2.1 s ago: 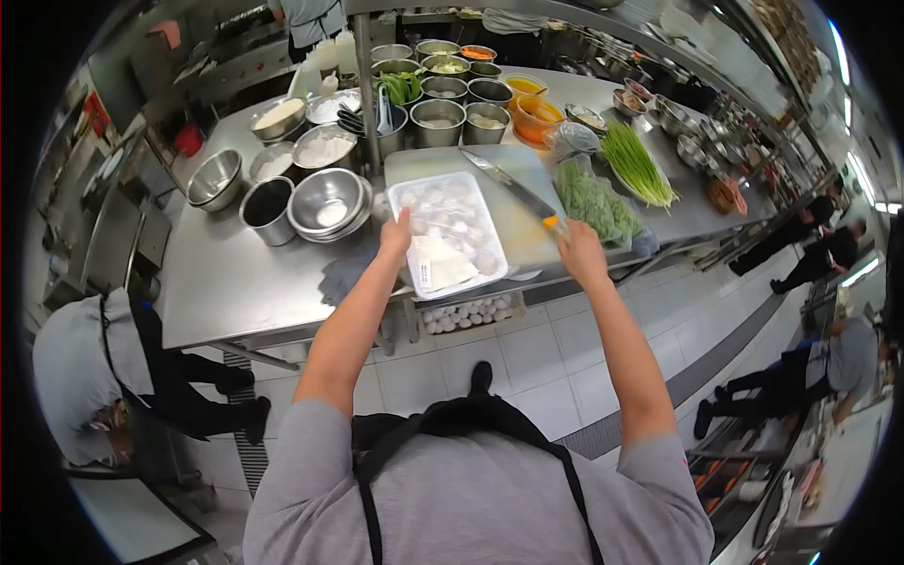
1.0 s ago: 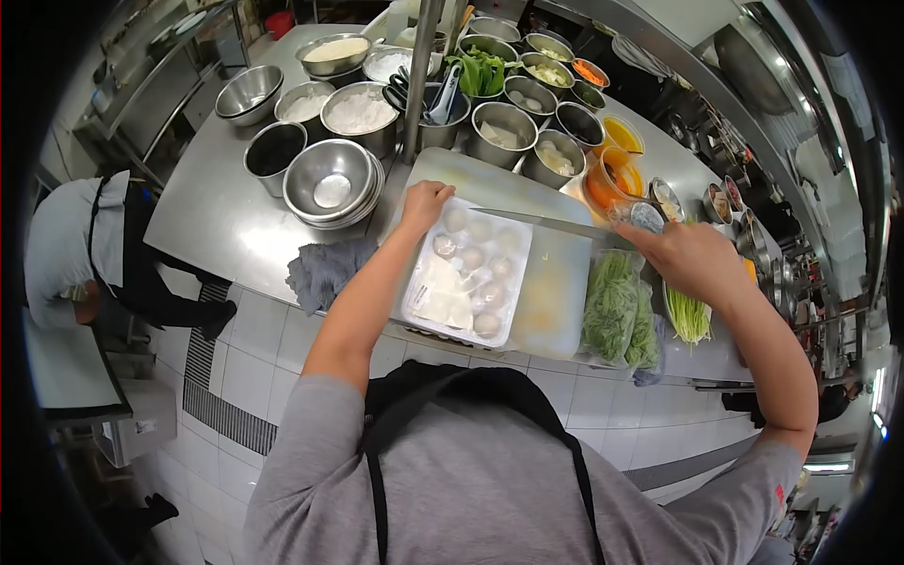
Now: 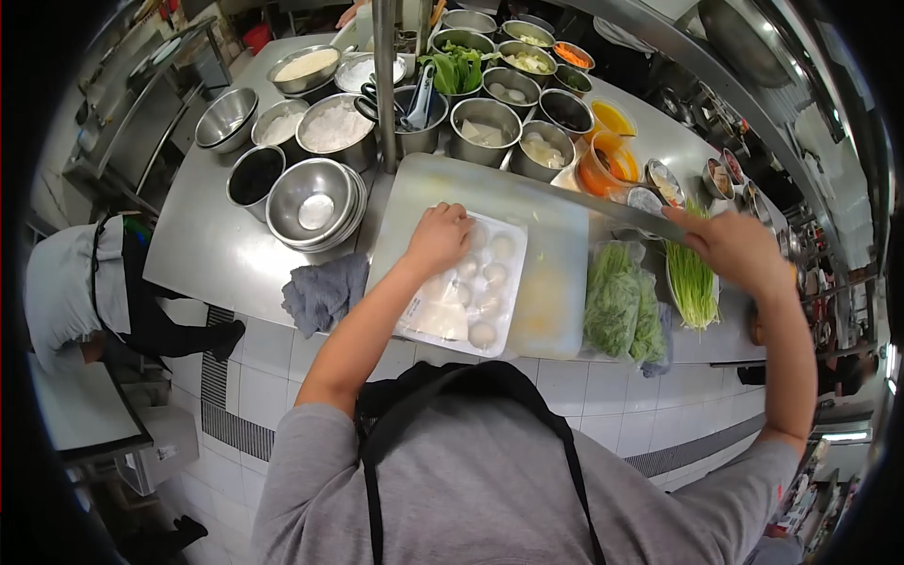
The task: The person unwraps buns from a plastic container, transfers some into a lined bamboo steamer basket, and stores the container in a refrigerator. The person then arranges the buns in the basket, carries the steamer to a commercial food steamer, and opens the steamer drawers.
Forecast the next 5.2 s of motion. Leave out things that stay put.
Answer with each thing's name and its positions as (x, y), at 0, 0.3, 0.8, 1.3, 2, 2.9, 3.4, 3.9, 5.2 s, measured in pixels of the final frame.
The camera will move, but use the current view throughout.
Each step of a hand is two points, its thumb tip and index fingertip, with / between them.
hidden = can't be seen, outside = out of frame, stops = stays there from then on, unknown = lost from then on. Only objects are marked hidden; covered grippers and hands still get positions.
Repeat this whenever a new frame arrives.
white plastic bun tray in clear wrap: (463, 282) (465, 281) (473, 276) (472, 260) (467, 274) (458, 268) (450, 273) (432, 278) (519, 310)
large knife with orange handle: (643, 220) (545, 251) (546, 246) (568, 268) (566, 261) stops
round white steamer liner paper: (441, 314) (440, 301) (439, 281) (436, 283) (428, 275) (421, 277) (413, 280) (399, 265) hidden
left hand: (471, 231)/(470, 225) (510, 246)/(486, 225) (538, 260)/(512, 233) (540, 260)/(524, 242) (532, 290)/(516, 254) (537, 268)/(515, 261) (518, 270)/(498, 276) (482, 244)/(476, 238) (588, 291)/(583, 267)
right hand: (692, 234)/(674, 211) (570, 306)/(573, 275) (546, 300)/(566, 266) (573, 287)/(579, 245) (525, 262)/(518, 254) (492, 221)/(495, 216) (483, 204)/(481, 202) (493, 240)/(495, 237) unknown

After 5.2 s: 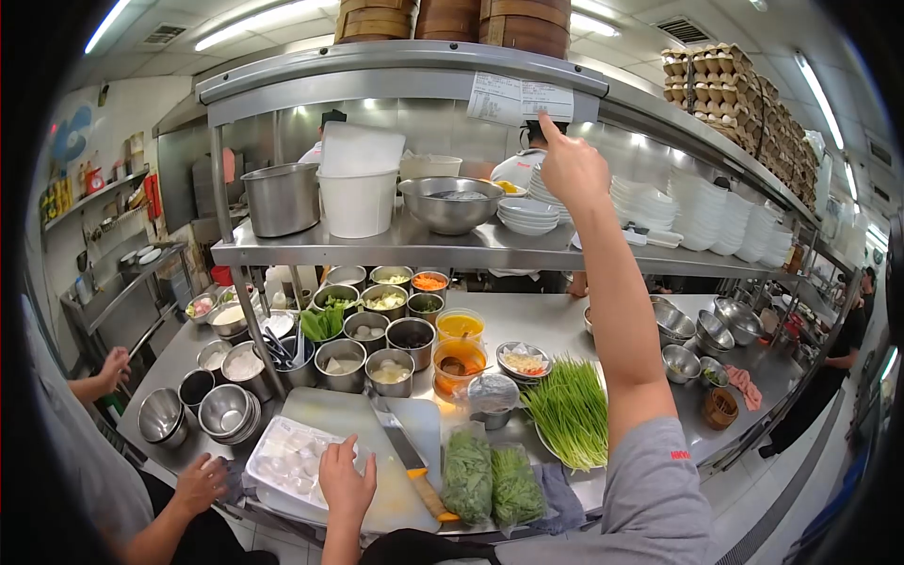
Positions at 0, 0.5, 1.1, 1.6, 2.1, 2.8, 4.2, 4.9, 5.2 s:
white plastic bun tray in clear wrap: (304, 463) (302, 460) (305, 461) (301, 460) (305, 463) (306, 470) (329, 485) stops
round white steamer liner paper: hidden hidden (278, 452) (276, 456) (277, 457) (287, 461) (382, 440) (367, 450) (359, 408)
left hand: (369, 456)/(354, 437) (365, 462)/(354, 446) (321, 486)/(331, 478) (320, 482)/(318, 483) (315, 449)/(309, 462) (329, 474)/(326, 479) (324, 432)/(335, 426) (327, 464)/(333, 466) (322, 478)/(315, 462)
right hand: (558, 154)/(544, 110) (484, 230)/(467, 194) (373, 494)/(368, 488) (327, 498)/(327, 491) (346, 491)/(350, 488) (335, 467)/(328, 464) (387, 429)/(387, 422) (391, 423)/(393, 422) (386, 376)/(379, 376)

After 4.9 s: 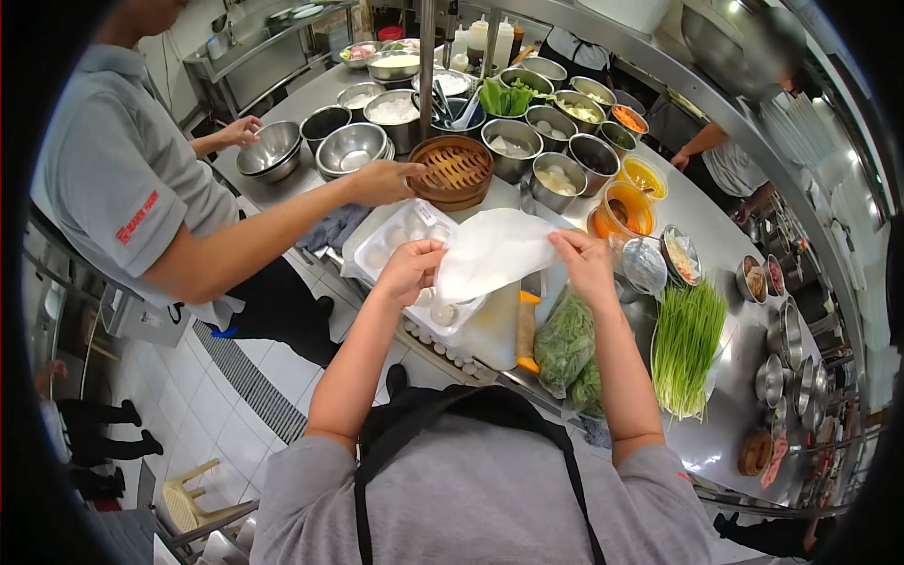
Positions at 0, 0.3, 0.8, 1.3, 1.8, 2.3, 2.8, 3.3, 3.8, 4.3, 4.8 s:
white plastic bun tray in clear wrap: (421, 264) (421, 264) (421, 264) (421, 264) (421, 264) (421, 264) (421, 264) (427, 261) (412, 259) (360, 229) (334, 206)
round white steamer liner paper: (497, 249) (515, 199) (451, 82) (439, 156) (452, 162) (455, 174) (444, 163) stops
round white steamer liner paper: hidden (436, 251) (323, 253) (388, 218) (412, 201) (407, 206) (370, 178) (332, 252) (321, 225) (262, 217) (236, 220)
round white bun: hidden hidden (464, 293) (464, 293) (464, 293) (464, 293) (464, 293) (465, 294) (456, 311) (481, 179) (430, 158)
round white bun: hidden hidden (481, 271) (481, 271) (481, 271) (481, 271) (481, 271) (482, 273) (461, 268) (410, 223) (379, 184)
round white bun: hidden hidden (440, 274) (440, 274) (440, 274) (440, 274) (440, 274) (441, 274) (424, 271) (373, 236) (347, 209)
round white bun: hidden hidden (444, 313) (444, 313) (444, 313) (444, 313) (444, 313) (444, 312) (419, 309) (375, 271) (356, 238)
round white bun: hidden hidden (459, 253) (459, 253) (459, 253) (459, 253) (459, 253) (462, 256) (446, 254) (394, 214) (362, 186)
round white bun: hidden hidden (420, 294) (420, 294) (420, 294) (420, 294) (420, 294) (420, 294) (402, 291) (353, 258) (332, 234)
left hand: (447, 246)/(453, 250) (431, 258)/(432, 236) (312, 291)/(318, 277) (401, 161)/(404, 152) (424, 181)/(421, 163) (420, 184)/(427, 164) (406, 140)/(407, 127) (383, 230)/(376, 230) (379, 233)/(400, 238) (319, 208)/(343, 210) (289, 194)/(310, 194)
right hand: (550, 235)/(550, 235) (573, 181)/(563, 178) (466, 104)/(467, 98) (436, 160)/(437, 154) (458, 186)/(453, 151) (453, 181)/(446, 154) (448, 149)/(451, 143) (470, 295)/(476, 282) (439, 311)/(453, 292) (463, 171)/(472, 157) (416, 150)/(423, 141)

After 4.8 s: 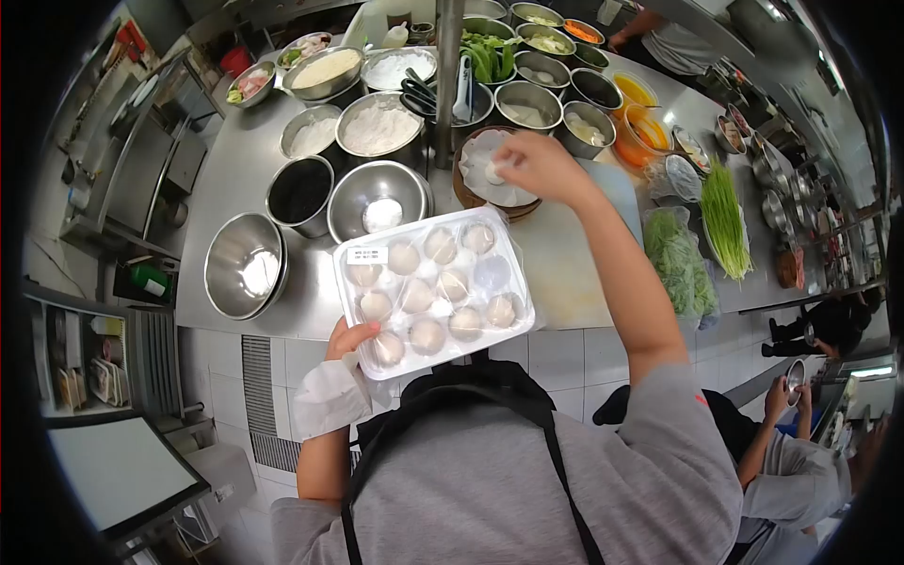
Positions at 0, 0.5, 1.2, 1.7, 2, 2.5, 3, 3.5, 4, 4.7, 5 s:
white plastic bun tray in clear wrap: (434, 291) (448, 282) (421, 241) (419, 193) (417, 182) (393, 187) (401, 193) (439, 225) (478, 228) (434, 174) (426, 162)
round white steamer liner paper: (331, 398) (348, 399) (356, 387) (350, 328) (349, 321) (318, 324) (312, 328) (335, 338) (411, 343) (372, 329) (358, 319)
round white bun: (477, 237) (507, 233) hidden hidden hidden (533, 121) (530, 171) stops
round white bun: (452, 285) (475, 275) hidden hidden hidden hidden hidden hidden hidden hidden hidden
round white bun: (501, 311) (514, 305) hidden hidden hidden (463, 199) hidden hidden hidden hidden hidden
round white bun: (441, 246) (468, 231) hidden hidden hidden (402, 140) hidden hidden hidden hidden hidden
round white bun: (465, 323) (480, 317) hidden hidden hidden (432, 214) hidden hidden hidden hidden hidden
left hand: (375, 320)/(381, 295) (399, 313)/(395, 275) (377, 295)/(362, 249) (373, 241)/(361, 203) (368, 226)/(355, 190) (338, 221)/(335, 194) (344, 212)/(342, 185) (399, 247)/(393, 209) (446, 255)/(434, 215) (379, 215)/(365, 159) (364, 203)/(354, 150)
right hand: (505, 177)/(500, 163) (512, 247)/(505, 208) (481, 207)/(488, 164) (481, 159)/(489, 119) (480, 141)/(497, 105) (522, 141)/(535, 113) (473, 214)/(471, 196) (511, 254)/(506, 224) (532, 206)/(533, 183) (487, 175)/(468, 160) (474, 152)/(456, 155)

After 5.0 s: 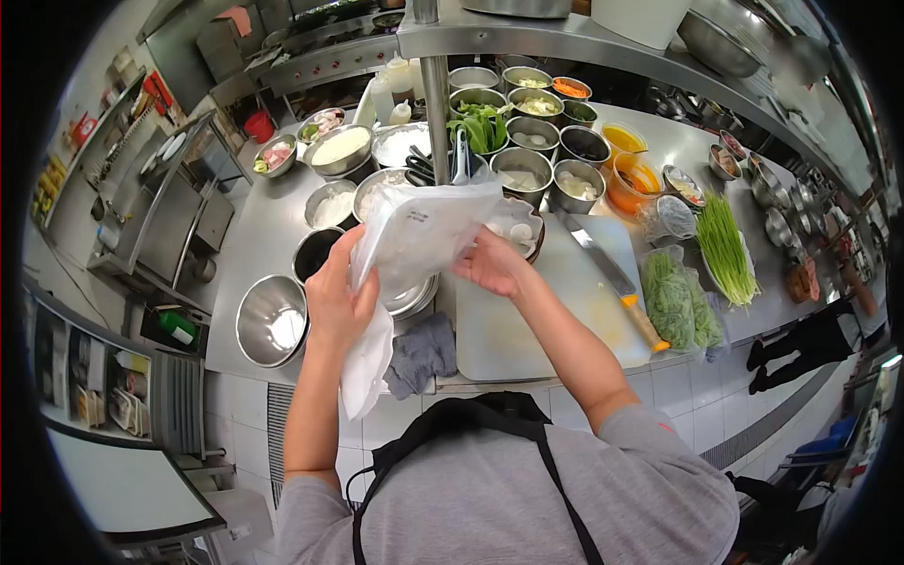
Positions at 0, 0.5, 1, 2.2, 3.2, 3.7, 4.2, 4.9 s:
white plastic bun tray in clear wrap: (424, 233) (449, 234) (423, 212) (499, 326) (495, 324) (493, 336) (488, 345) (491, 344)
round white steamer liner paper: (366, 360) (389, 352) (387, 323) (411, 372) (435, 371) (471, 349) (467, 355) (464, 353)
round white bun: hidden hidden hidden (545, 358) (508, 220) stops
round white bun: hidden hidden hidden (515, 355) (507, 353) (514, 360) (505, 377) (504, 375)
left hand: (371, 268)/(360, 227) (390, 275)/(394, 225) (365, 236)/(356, 208) (449, 324)/(445, 317) (456, 310)/(453, 300) (487, 293)/(484, 285) (490, 304)/(486, 304) (490, 301)/(485, 301)
right hand: (465, 221)/(451, 224) (446, 225)/(434, 220) (490, 198)/(501, 197) (547, 358)/(550, 341) (543, 325)/(547, 321) (514, 313)/(509, 292) (500, 339)/(505, 313) (504, 339)/(499, 312)

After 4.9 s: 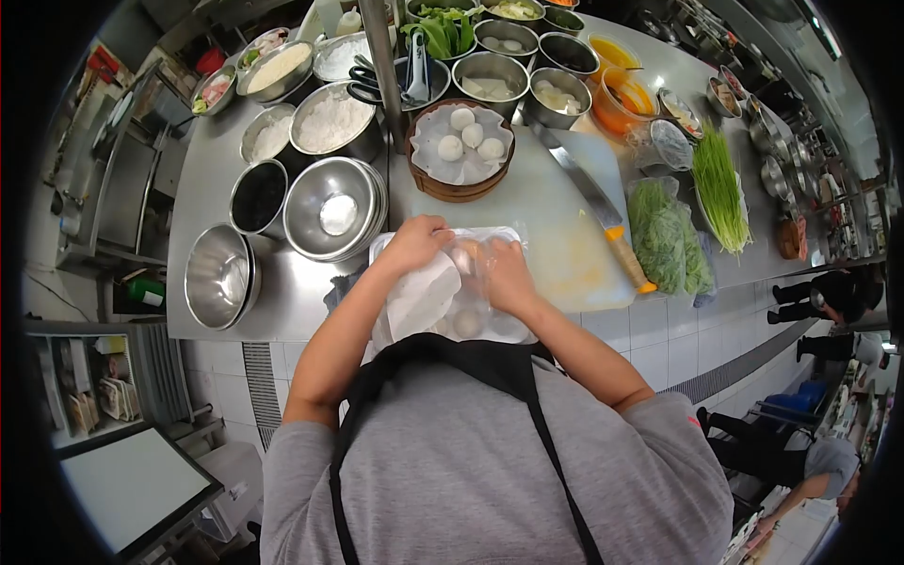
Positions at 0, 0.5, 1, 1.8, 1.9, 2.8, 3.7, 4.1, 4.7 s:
round white steamer liner paper: (422, 294) (381, 294) (369, 384) (356, 355) (361, 358) (388, 356) (494, 332) (500, 245) (550, 205)
round white bun: (468, 323) (469, 317) (466, 316) (460, 325) (466, 322) (476, 162) (437, 161) stops
left hand: (450, 231)/(446, 231) (430, 225)/(428, 208) (397, 301)/(407, 312) (388, 329)/(391, 298) (391, 325)/(393, 296) (387, 291)/(377, 321) (433, 224)/(442, 241) (414, 211)/(427, 206) (477, 243)/(460, 227)
right hand: (468, 275)/(462, 245) (485, 160)/(491, 134) (489, 308)/(478, 298) (481, 335)/(455, 316) (484, 320)/(458, 306) (471, 179)/(473, 143) (533, 233)/(509, 211) (515, 248)/(500, 218) (571, 201)/(556, 192)

